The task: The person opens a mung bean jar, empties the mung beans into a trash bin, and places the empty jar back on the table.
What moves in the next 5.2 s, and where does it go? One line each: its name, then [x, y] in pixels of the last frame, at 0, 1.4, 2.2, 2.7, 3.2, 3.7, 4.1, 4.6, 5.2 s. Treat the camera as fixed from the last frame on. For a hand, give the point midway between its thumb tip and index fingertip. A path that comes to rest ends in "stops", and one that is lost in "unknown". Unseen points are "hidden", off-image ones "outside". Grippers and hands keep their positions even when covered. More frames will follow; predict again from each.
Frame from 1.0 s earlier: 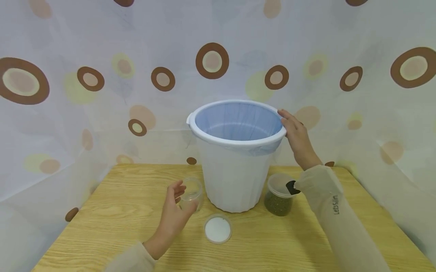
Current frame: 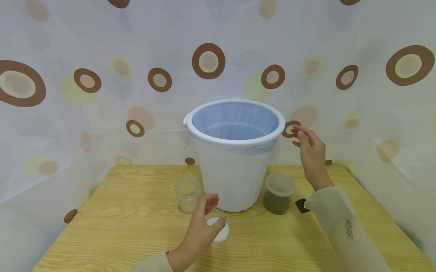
translucent plastic jar lid: [281, 184] [281, 184] [279, 182] [280, 181] [281, 183] [285, 185] [287, 188] [287, 191] [284, 190]
left hand: [228, 203] [275, 201] [279, 193] [279, 188] [280, 190] [285, 193] [287, 194] [287, 199] [284, 199]
right hand: [298, 129] [294, 169] [293, 171] [291, 171] [290, 172] [288, 173] [290, 171] [291, 169] [290, 168]

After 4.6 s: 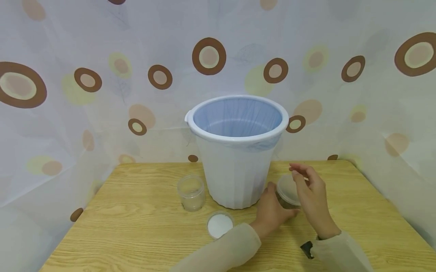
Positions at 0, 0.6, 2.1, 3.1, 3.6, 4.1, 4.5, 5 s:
clear plastic jar of mung beans: [288, 196] [283, 197] [251, 190] [250, 195] [249, 195] [248, 195] [250, 195] [251, 197]
translucent plastic jar lid: [292, 188] [288, 187] [258, 181] [254, 187] [253, 186] [253, 186] [255, 187] [258, 189]
left hand: [291, 196] [288, 197] [257, 186] [255, 190] [253, 190] [254, 192] [255, 193] [256, 196]
right hand: [295, 166] [294, 165] [262, 173] [256, 177] [253, 178] [251, 180] [253, 181] [254, 184]

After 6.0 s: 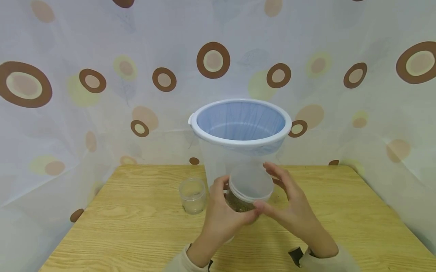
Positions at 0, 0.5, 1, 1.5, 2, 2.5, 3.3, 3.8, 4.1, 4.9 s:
clear plastic jar of mung beans: [246, 196] [247, 195] [247, 196] [249, 197] [250, 200] [253, 206] [247, 196] [251, 198] [252, 199] [249, 199]
translucent plastic jar lid: [251, 181] [253, 185] [254, 186] [254, 186] [255, 186] [257, 187] [254, 185] [259, 188] [260, 188] [256, 184]
right hand: [264, 182] [258, 184] [256, 185] [256, 185] [260, 184] [263, 184] [263, 182] [262, 183] [265, 183] [267, 183]

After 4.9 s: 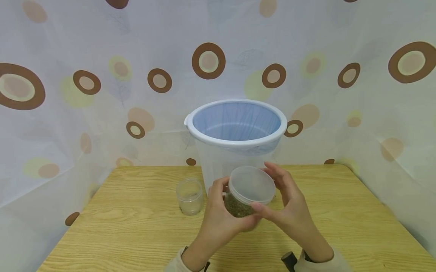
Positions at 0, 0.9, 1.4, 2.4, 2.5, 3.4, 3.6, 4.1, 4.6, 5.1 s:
clear plastic jar of mung beans: [245, 199] [244, 198] [249, 202] [252, 208] [251, 205] [251, 202] [251, 206] [257, 215] stops
translucent plastic jar lid: [252, 184] [251, 187] [256, 190] [259, 192] [258, 190] [258, 190] [260, 192] [265, 193] [265, 190] [271, 185]
left hand: [252, 194] [252, 196] [255, 200] [257, 200] [256, 198] [256, 202] [257, 202] [262, 205] stops

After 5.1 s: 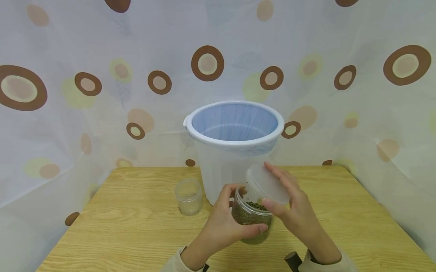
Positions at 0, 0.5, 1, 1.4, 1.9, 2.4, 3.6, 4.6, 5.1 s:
translucent plastic jar lid: [268, 184] [283, 175] [294, 172] [291, 175] [285, 190] [281, 202] [277, 208] [275, 204] [275, 204]
right hand: [268, 178] [287, 168] [300, 162] [293, 169] [282, 187] [280, 199] [276, 205] [277, 199] [278, 201]

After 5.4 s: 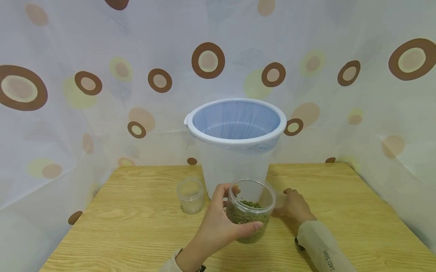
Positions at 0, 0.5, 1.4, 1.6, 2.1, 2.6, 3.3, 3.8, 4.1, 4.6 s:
clear plastic jar of mung beans: [250, 212] [243, 210] [228, 208] [227, 208] [228, 208] [228, 208] [224, 198] [199, 155] [193, 134] [189, 115]
left hand: [253, 203] [246, 200] [233, 195] [232, 195] [233, 195] [233, 195] [229, 188] [206, 147] [201, 128] [196, 105]
right hand: [281, 200] [287, 186] [294, 148] [296, 131] [284, 109] [279, 111] [280, 112] unknown

